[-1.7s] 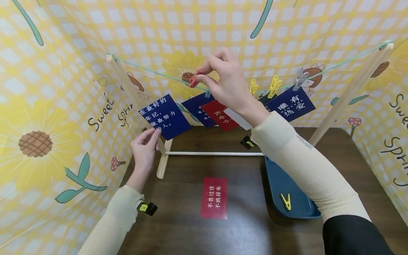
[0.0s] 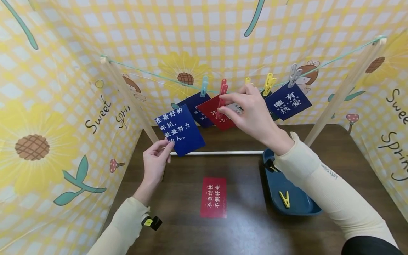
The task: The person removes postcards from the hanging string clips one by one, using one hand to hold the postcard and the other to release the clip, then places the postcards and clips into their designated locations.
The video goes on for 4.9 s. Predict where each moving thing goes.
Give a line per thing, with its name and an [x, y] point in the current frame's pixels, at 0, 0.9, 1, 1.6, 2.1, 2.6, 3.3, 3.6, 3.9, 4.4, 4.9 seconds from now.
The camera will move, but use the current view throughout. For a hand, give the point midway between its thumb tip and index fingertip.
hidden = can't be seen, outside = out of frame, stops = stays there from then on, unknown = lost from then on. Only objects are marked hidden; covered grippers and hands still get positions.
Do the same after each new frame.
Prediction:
blue postcard with large white text: [180, 130] [192, 138] [192, 139] [196, 146] [199, 153] [205, 165] [211, 177] [212, 180] [213, 182] [213, 187] [214, 193]
red clothespin: [221, 106] [233, 121] [234, 122] [244, 128] [256, 135] [269, 144] [276, 155] [281, 157] [283, 160] [286, 168] [286, 174]
left hand: [167, 143] [177, 149] [177, 150] [180, 156] [182, 161] [187, 171] [193, 181] [195, 184] [195, 185] [196, 189] [198, 193]
right hand: [212, 106] [224, 117] [225, 118] [235, 124] [247, 131] [258, 140] [264, 152] [270, 153] [272, 157] [273, 165] [275, 172]

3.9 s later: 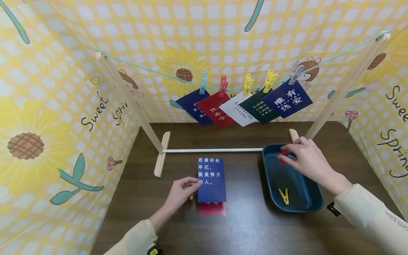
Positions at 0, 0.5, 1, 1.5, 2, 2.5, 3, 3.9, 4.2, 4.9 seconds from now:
blue postcard with large white text: [212, 180] [212, 185] [213, 190] [212, 193] stops
red clothespin: [283, 157] [285, 165] [286, 172] [286, 177] [286, 179] [289, 181] [290, 183] [296, 191] [296, 194] [297, 197]
left hand: [194, 182] [195, 187] [197, 191] [197, 192] [195, 193] [195, 193] [195, 194] [193, 193] [194, 191] [194, 190]
right hand: [272, 154] [273, 162] [274, 169] [275, 174] [275, 175] [277, 177] [278, 178] [285, 187] [285, 189] [284, 191]

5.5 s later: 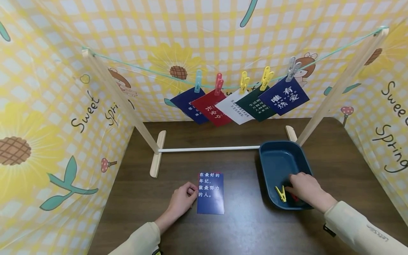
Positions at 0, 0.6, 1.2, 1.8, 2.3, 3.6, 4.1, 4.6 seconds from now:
left hand: [191, 190] [190, 190] [189, 184] [194, 179] [195, 178] [185, 147] [182, 134] [179, 120]
right hand: [280, 187] [281, 187] [277, 179] [267, 173] [254, 167] [240, 129] [232, 109] [215, 80]

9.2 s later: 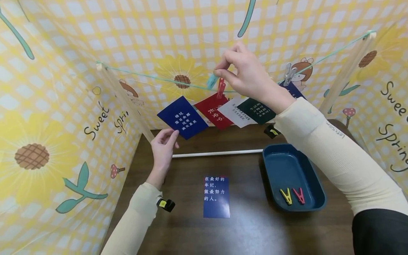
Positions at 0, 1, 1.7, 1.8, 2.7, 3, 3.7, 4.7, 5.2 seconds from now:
blue postcard with small centered text: [182, 118] [188, 128] [193, 134] [193, 134] [198, 141] [199, 144] [206, 153] [212, 170] [214, 176]
light blue clothespin: [212, 81] [227, 92] [235, 100] [236, 101] [245, 111] [250, 115] [259, 131] [269, 147] [273, 159]
left hand: [171, 131] [176, 141] [180, 145] [180, 146] [185, 152] [186, 155] [190, 162] [195, 176] [196, 180]
right hand: [210, 73] [227, 85] [234, 97] [236, 99] [243, 112] [246, 116] [252, 128] [260, 144] [263, 154]

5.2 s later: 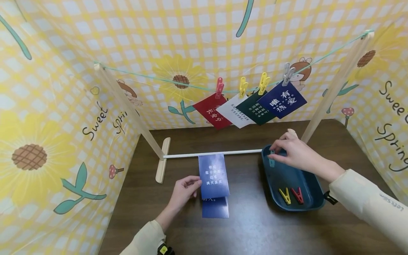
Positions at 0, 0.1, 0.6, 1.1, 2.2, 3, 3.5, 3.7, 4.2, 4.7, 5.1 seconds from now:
blue postcard with small centered text: [214, 176] [214, 177] [214, 181] [215, 186] [215, 192] stops
light blue clothespin: [272, 159] [273, 161] [279, 164] [281, 168] [282, 175] [283, 179] [283, 179] [283, 179] [282, 180] stops
left hand: [195, 180] [195, 182] [196, 185] [197, 189] [198, 193] [198, 197] stops
right hand: [262, 154] [263, 157] [269, 159] [271, 162] [273, 169] [273, 172] [273, 172] [273, 173] [271, 173] [269, 173] [267, 171]

